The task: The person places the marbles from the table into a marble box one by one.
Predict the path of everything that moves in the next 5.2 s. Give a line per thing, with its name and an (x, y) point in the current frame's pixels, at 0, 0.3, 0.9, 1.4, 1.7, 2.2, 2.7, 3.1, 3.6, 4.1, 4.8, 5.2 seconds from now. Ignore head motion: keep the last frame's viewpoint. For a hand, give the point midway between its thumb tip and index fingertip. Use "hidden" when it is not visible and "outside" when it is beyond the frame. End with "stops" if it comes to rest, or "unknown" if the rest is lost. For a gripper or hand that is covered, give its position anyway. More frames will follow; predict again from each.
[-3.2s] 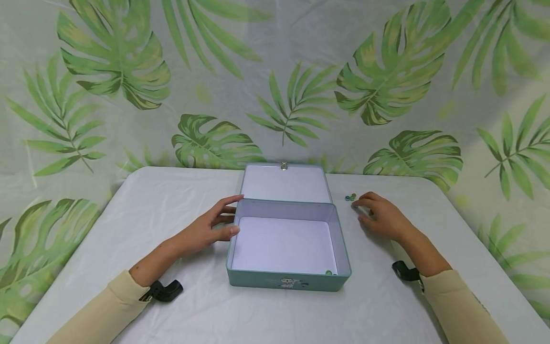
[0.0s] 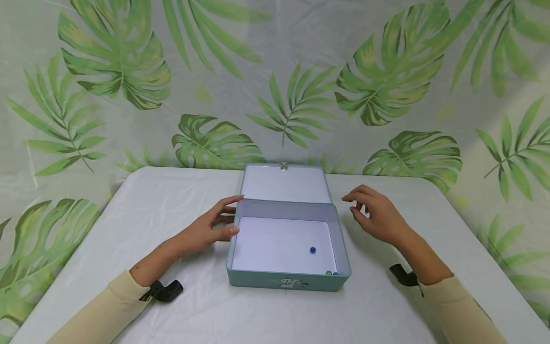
green marble: (351, 199) (351, 199) (352, 199) (352, 200) (354, 201) (355, 201) (355, 204) (357, 212) (353, 215) (343, 213) (328, 225) (322, 269)
right hand: (350, 204) (355, 202) (357, 206) (356, 208) (357, 207) (358, 208) (359, 210) (361, 214) (356, 215) (345, 213) (329, 227) (334, 219)

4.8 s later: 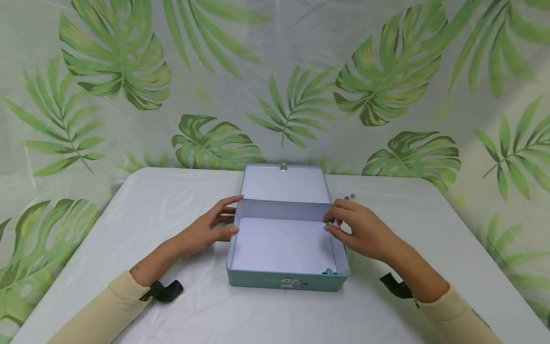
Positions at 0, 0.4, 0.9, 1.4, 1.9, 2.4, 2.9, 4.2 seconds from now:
green marble: (327, 224) (320, 268) stops
clear amber-tinted marble: (352, 196) (352, 196) (352, 196) (352, 196) (352, 196) (352, 197) (353, 200) (350, 211)
right hand: (329, 227) (333, 219) (348, 203) (356, 199) (357, 202) (356, 205) (357, 206) (353, 212)

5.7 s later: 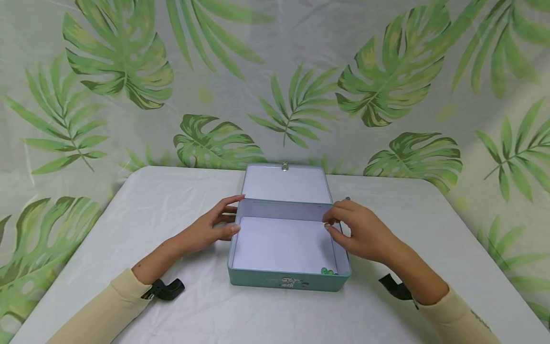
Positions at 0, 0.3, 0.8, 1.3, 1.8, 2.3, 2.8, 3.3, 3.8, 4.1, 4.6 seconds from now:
clear amber-tinted marble: (326, 224) (308, 260) (308, 260) hidden hidden hidden hidden hidden hidden hidden hidden
light blue marble: (348, 198) (348, 198) (348, 198) (348, 198) (348, 198) (348, 198) (347, 201) (346, 204) (345, 207) (345, 210) (345, 220)
right hand: (330, 226) (330, 224) (340, 212) (349, 205) (351, 203) (350, 206) (350, 209) (351, 210) (350, 212) (350, 213) (349, 220)

